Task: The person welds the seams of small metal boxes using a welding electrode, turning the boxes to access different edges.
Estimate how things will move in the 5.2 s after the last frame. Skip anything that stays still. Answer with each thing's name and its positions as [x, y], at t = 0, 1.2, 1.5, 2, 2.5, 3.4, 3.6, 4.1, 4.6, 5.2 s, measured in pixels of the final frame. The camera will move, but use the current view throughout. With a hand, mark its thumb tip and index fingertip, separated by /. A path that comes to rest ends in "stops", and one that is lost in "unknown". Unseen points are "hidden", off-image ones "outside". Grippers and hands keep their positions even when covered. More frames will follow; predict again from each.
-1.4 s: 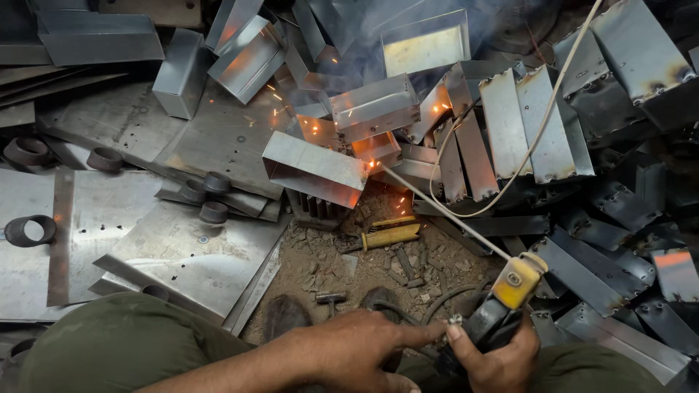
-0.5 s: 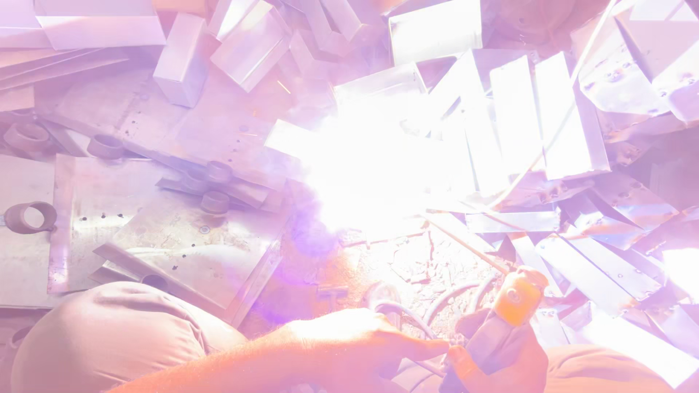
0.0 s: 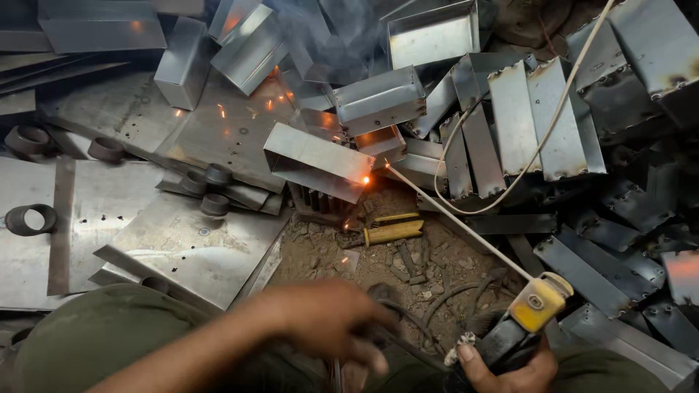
small rectangular sheet-metal box: [319, 163] [310, 183] [328, 173] [332, 172] stops
yellow and black electrode holder with welding rod: [526, 317] [524, 303] [518, 300] [492, 290] [493, 296] [496, 304] [494, 305] [506, 314] [490, 307] [488, 308]
left hand: [376, 374]/[399, 335] [319, 168]/[327, 166] [338, 156]/[341, 141] [320, 183]/[344, 150] [326, 192]/[355, 135] [325, 184]/[345, 154] stops
right hand: [471, 346]/[499, 315] [470, 330]/[491, 307] [467, 330]/[491, 306] [444, 317]/[473, 300] [445, 323]/[467, 302] [449, 333]/[472, 309] [449, 340]/[471, 308] [458, 337]/[484, 312] [446, 338]/[471, 306] [445, 341]/[468, 310]

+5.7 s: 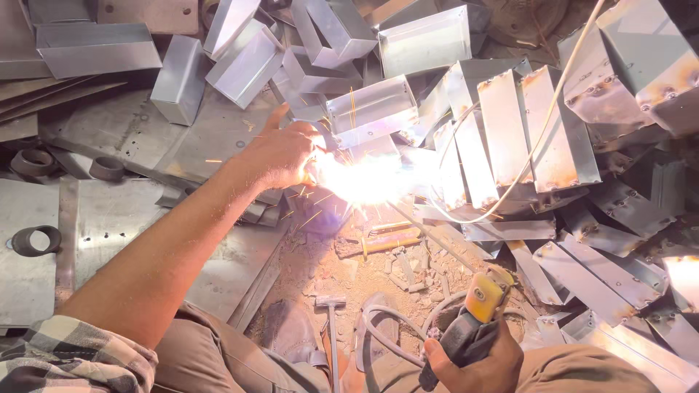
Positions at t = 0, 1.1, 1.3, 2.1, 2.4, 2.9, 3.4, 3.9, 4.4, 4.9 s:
small rectangular sheet-metal box: [318, 172] [302, 172] stops
left hand: [310, 187]/[320, 164] [376, 337]/[371, 263] outside/[408, 318] [422, 390]/[417, 358] [420, 388]/[418, 362] outside/[422, 356] outside/[413, 370] outside/[418, 374] outside/[419, 372] outside/[412, 377]
right hand: [435, 342]/[461, 308] [429, 340]/[453, 311] [425, 342]/[447, 313] [423, 344]/[449, 314] [425, 346]/[447, 317] [431, 348]/[463, 311] [430, 357]/[453, 326] [428, 359]/[454, 319] [438, 355]/[469, 318] [436, 360]/[459, 326]

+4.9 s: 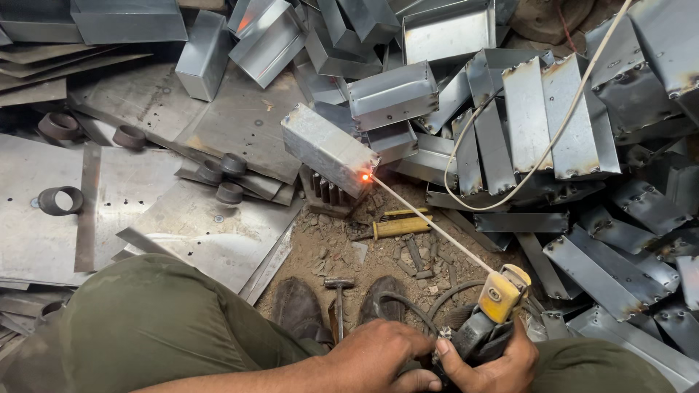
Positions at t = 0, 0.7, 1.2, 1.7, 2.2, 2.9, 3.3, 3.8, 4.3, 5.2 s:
yellow and black electrode holder with welding rod: [493, 311] [489, 313] [487, 317] [485, 315] [508, 299] [505, 287] [468, 316] [506, 295] [469, 322] [469, 316]
left hand: [435, 389]/[425, 359] [433, 392]/[418, 367] [433, 390]/[422, 362] [432, 390]/[419, 362] [412, 386]/[408, 359] outside/[415, 365] outside/[410, 363] outside/[404, 372] outside/[401, 369] [428, 388]/[411, 364]
right hand: [449, 344]/[473, 314] [444, 347]/[472, 317] [443, 349]/[471, 317] [439, 344]/[469, 316] [466, 337]/[473, 313] [477, 315]/[472, 293] [431, 345]/[472, 297] [471, 327]/[468, 304] [427, 344]/[466, 306] [425, 342]/[473, 294]

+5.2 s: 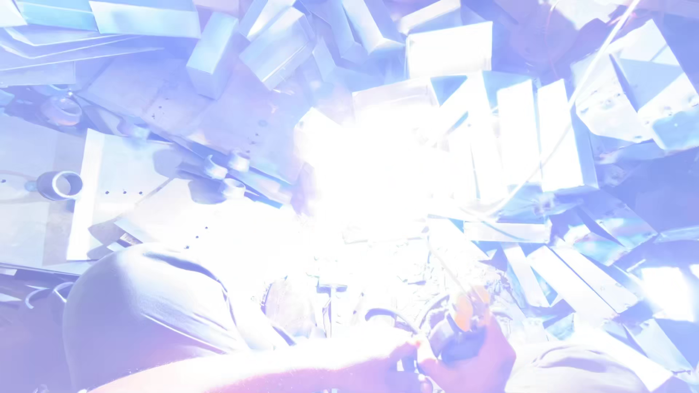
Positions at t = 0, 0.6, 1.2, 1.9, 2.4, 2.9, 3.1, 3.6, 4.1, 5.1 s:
small rectangular sheet-metal box: [341, 153] [341, 153] [341, 153] [341, 153] [341, 153] [341, 153] [341, 153] [335, 160] [334, 157] [327, 169]
yellow and black electrode holder with welding rod: [465, 318] [464, 315] [479, 316] [471, 315] [468, 313] [511, 293] [506, 292] stops
left hand: [426, 386]/[408, 364] [424, 392]/[398, 369] [425, 392]/[403, 365] outside/[401, 373] [421, 389]/[409, 365] outside/[383, 378] [357, 362]/[353, 334] [319, 163]/[339, 140] [316, 173]/[315, 166] [310, 169]/[310, 164]
right hand: [423, 342]/[468, 297] [422, 336]/[463, 298] [431, 337]/[474, 302] [427, 335]/[469, 306] [426, 341]/[473, 291] [457, 312]/[491, 293] [453, 311]/[489, 293] [451, 312]/[486, 293] [450, 316]/[485, 288] [450, 315]/[481, 294]

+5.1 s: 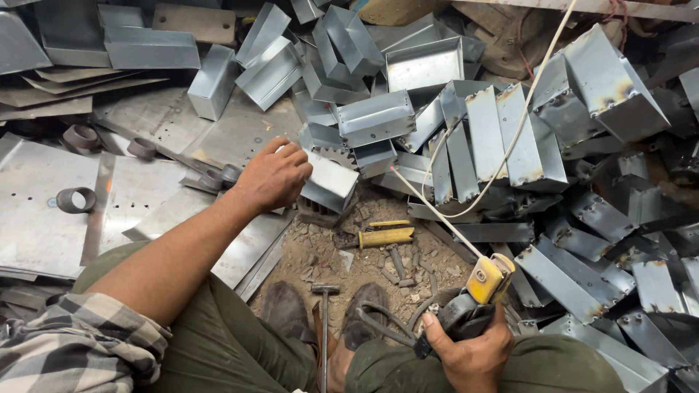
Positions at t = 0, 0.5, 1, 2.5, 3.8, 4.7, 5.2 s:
yellow and black electrode holder with welding rod: [477, 294] [461, 299] [449, 303] [464, 312] [460, 317] [466, 315] [456, 306]
left hand: [299, 179]/[299, 174] [332, 214]/[312, 199] [409, 386]/[392, 353] [407, 384]/[398, 353] [404, 388]/[402, 362] [411, 388]/[397, 358] [408, 383]/[394, 356]
right hand: [429, 316]/[459, 296] [413, 323]/[445, 303] [405, 332]/[437, 302] [414, 335]/[449, 305] [415, 351]/[445, 313] [418, 342]/[450, 314] [411, 337]/[442, 305]

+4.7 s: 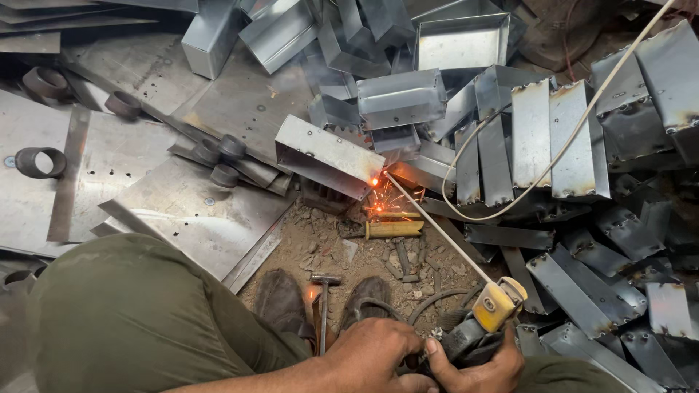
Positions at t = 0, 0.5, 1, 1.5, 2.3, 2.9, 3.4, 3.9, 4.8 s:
yellow and black electrode holder with welding rod: [487, 318] [479, 310] [480, 309] [492, 303] [486, 298] [496, 307] [488, 307] [487, 308] [495, 315]
left hand: [429, 392]/[412, 357] [426, 387]/[409, 355] [424, 386]/[422, 357] [432, 382]/[420, 348] [434, 378]/[415, 350] [433, 372]/[425, 345] [434, 387]/[413, 357] [433, 387]/[415, 355] [433, 385]/[421, 349]
right hand: [434, 341]/[469, 315] [428, 338]/[463, 305] [429, 334]/[463, 308] [435, 328]/[464, 303] [435, 323]/[464, 302] [439, 327]/[468, 300] [439, 337]/[467, 304] [437, 338]/[469, 306] [441, 338]/[478, 308]

